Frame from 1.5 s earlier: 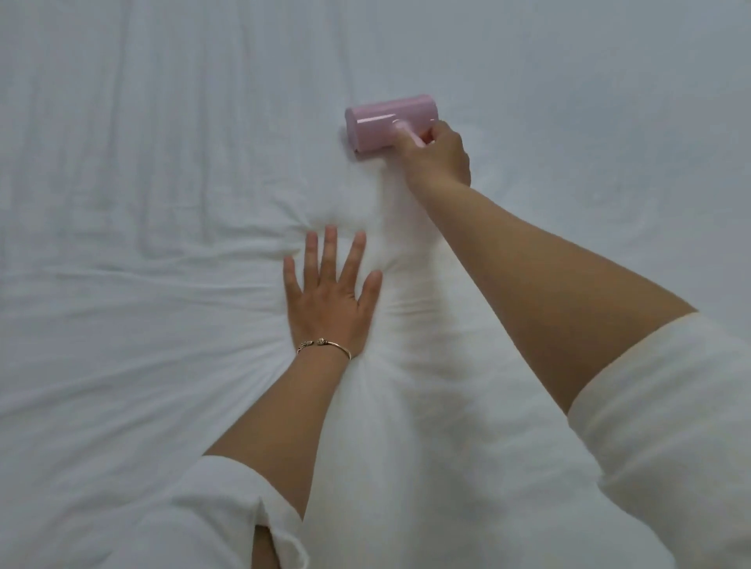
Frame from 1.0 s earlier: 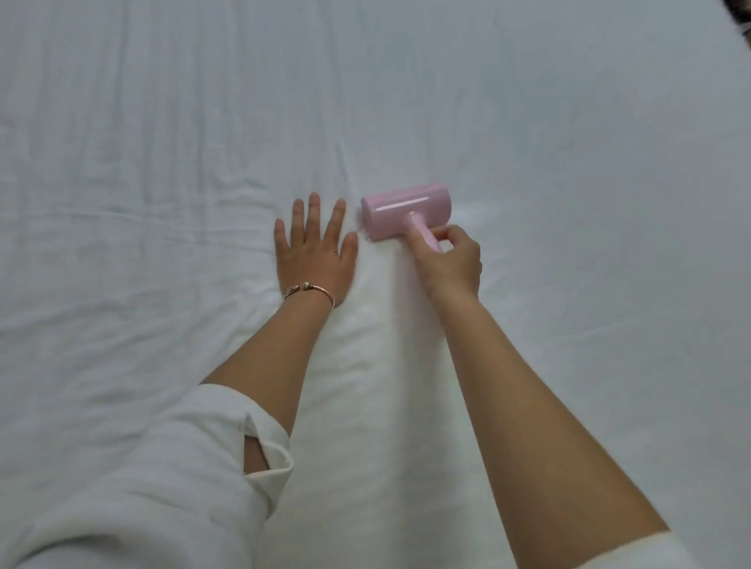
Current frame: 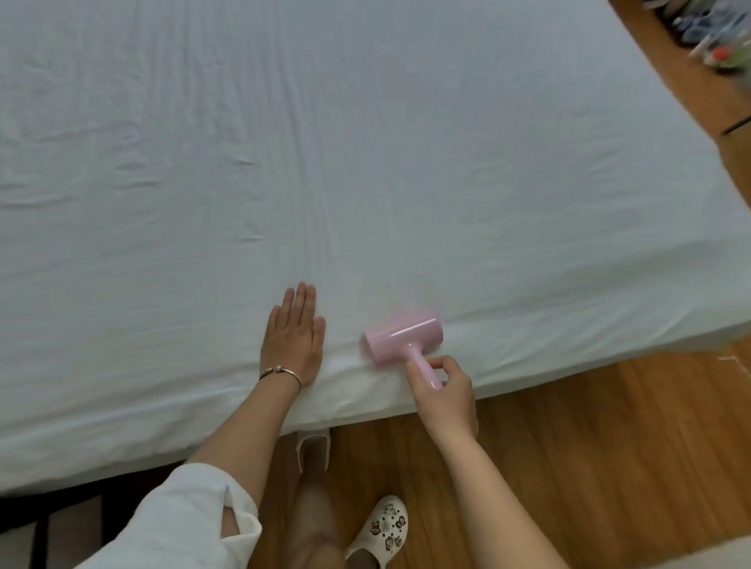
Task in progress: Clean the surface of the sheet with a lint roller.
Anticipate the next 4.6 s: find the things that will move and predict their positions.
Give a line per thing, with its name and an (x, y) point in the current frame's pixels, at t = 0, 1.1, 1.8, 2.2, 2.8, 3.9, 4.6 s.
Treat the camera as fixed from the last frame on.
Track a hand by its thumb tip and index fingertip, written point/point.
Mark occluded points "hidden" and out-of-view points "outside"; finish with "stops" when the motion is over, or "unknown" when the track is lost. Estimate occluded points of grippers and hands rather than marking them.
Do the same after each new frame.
pink lint roller: (405, 340) (331, 266) (401, 359) (409, 138) outside (415, 200) (458, 385)
left hand: (315, 316)/(306, 285) (313, 322)/(278, 281) (316, 366)/(314, 317) (338, 202)/(328, 176) (338, 66)/(324, 48) (365, 206)/(358, 181) (388, 376)/(382, 339)
right hand: (412, 360)/(420, 371) (338, 270)/(349, 288) (416, 362)/(428, 386) (416, 135)/(427, 166) outside (417, 221)/(427, 226) (465, 414)/(476, 423)

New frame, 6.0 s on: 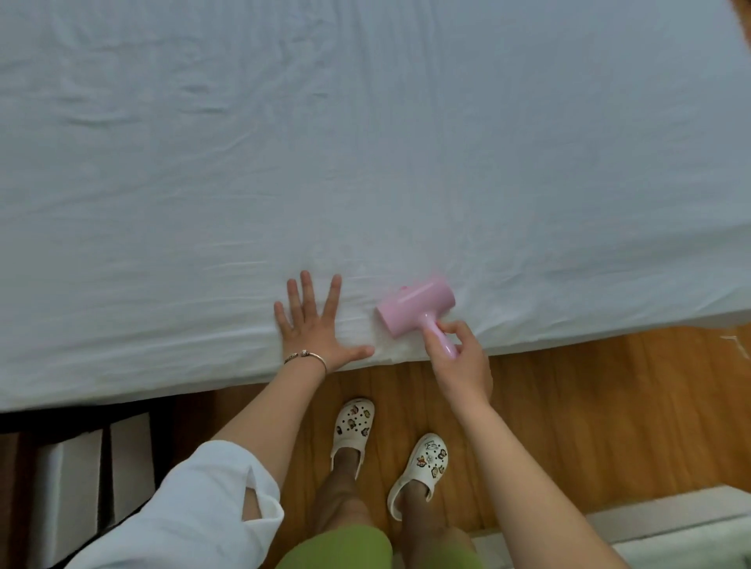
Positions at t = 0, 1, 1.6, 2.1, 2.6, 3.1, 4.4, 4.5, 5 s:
pink lint roller: (418, 307) (397, 308) (521, 332) (553, 329) (616, 162) outside (524, 22) (531, 45) (568, 184)
left hand: (374, 350)/(333, 275) (389, 367)/(326, 300) (428, 364)/(393, 305) (462, 346)/(438, 287) (502, 202)/(493, 159) (479, 20)/outside (469, 37)/(464, 14) (471, 60)/(467, 37) (489, 188)/(484, 159)
right hand: (428, 330)/(435, 334) (424, 324)/(423, 314) (547, 347)/(549, 333) (572, 331)/(573, 328) (643, 170)/(629, 187) outside (527, 30)/(529, 43) (533, 54)/(535, 67) (576, 199)/(576, 205)

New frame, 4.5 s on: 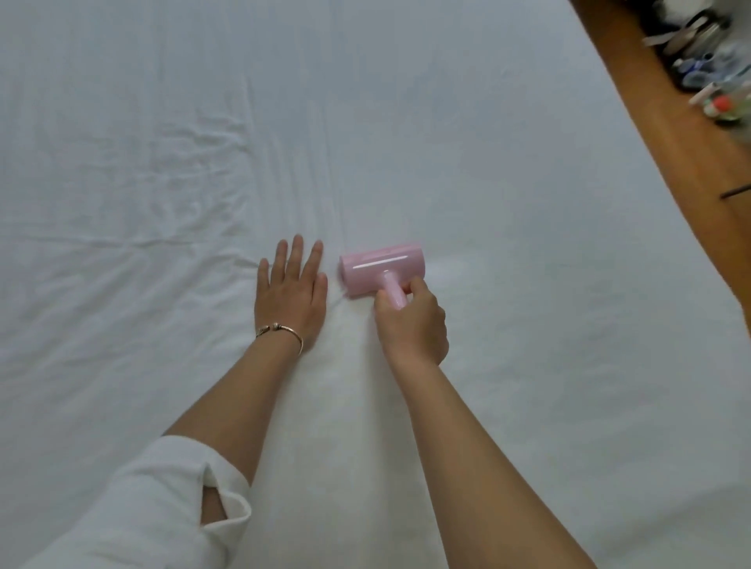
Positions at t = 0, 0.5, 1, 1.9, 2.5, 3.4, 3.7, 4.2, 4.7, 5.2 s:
pink lint roller: (384, 271) (439, 506) outside (380, 385) (377, 460) outside (526, 502) (434, 105) (384, 55) (432, 161)
left hand: (318, 274)/(315, 240) (335, 488)/(326, 439) outside (306, 462)/(292, 413) (308, 466)/(292, 413) outside (392, 464)/(370, 410) (383, 156)/(361, 132) (377, 166)/(359, 136) (377, 163)/(359, 135)
right hand: (387, 285)/(394, 297) (451, 536)/(456, 536) outside (389, 414)/(403, 414) (386, 498)/(398, 492) outside (539, 548)/(547, 542) (442, 110)/(448, 132) (388, 59)/(394, 79) (439, 166)/(444, 183)

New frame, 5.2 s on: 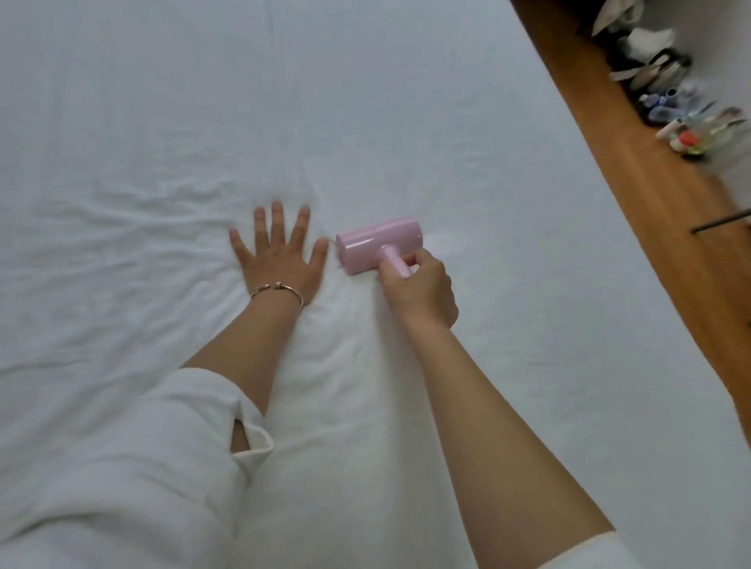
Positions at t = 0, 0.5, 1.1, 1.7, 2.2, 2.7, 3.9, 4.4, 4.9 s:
pink lint roller: (380, 246) (480, 563) outside outside outside outside outside (578, 298) (451, 94)
left hand: (320, 241)/(300, 208) (376, 513)/(362, 459) outside outside outside outside outside (460, 320)/(428, 282) (405, 196)/(384, 169)
right hand: (388, 254)/(397, 271) outside outside outside outside outside outside (594, 328)/(594, 334) (459, 97)/(462, 116)

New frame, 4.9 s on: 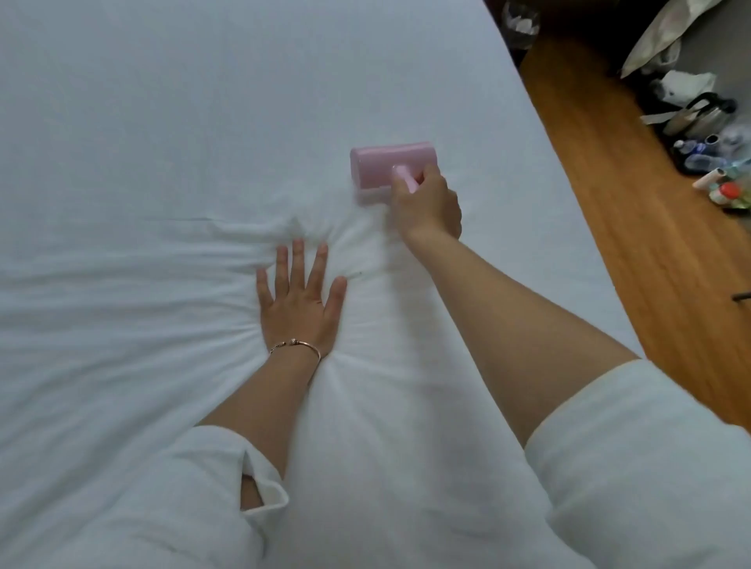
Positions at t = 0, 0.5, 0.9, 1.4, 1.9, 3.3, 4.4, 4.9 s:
pink lint roller: (394, 167) (399, 236) (463, 463) outside outside outside (362, 214) (409, 402)
left hand: (337, 280)/(318, 245) (336, 281)/(316, 245) (349, 407)/(333, 358) outside outside outside (312, 293)/(290, 254) (328, 354)/(302, 309)
right hand: (403, 171)/(410, 192) (404, 250)/(412, 263) (473, 491)/(479, 498) outside outside unknown

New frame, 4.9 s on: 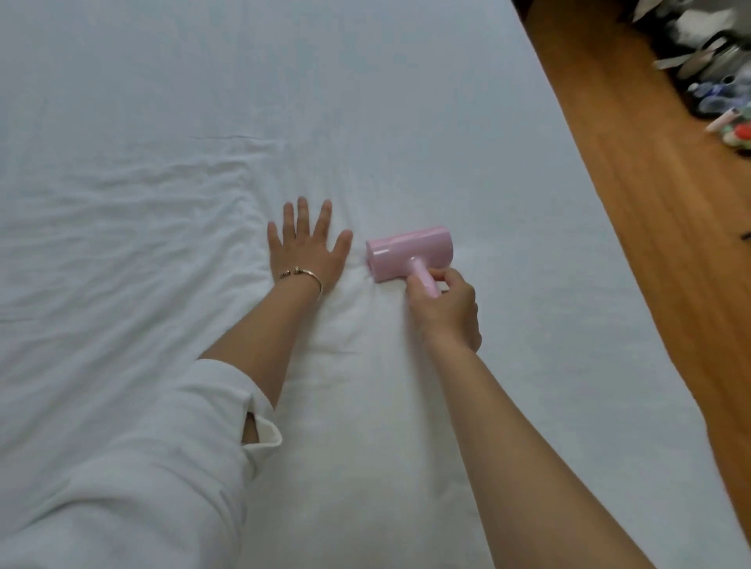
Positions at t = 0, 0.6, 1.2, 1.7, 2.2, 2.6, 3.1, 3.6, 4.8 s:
pink lint roller: (411, 255) outside outside outside outside (665, 372) (492, 68) (488, 110) outside
left hand: (346, 233)/(324, 202) outside/(400, 516) outside outside outside (492, 374)/(462, 331) (455, 146)/(434, 124) (448, 153)/(429, 129) outside/(583, 548)
right hand: (418, 275)/(423, 279) outside outside outside outside (696, 387)/(677, 397) (503, 70)/(496, 103) (493, 122)/(505, 143) outside

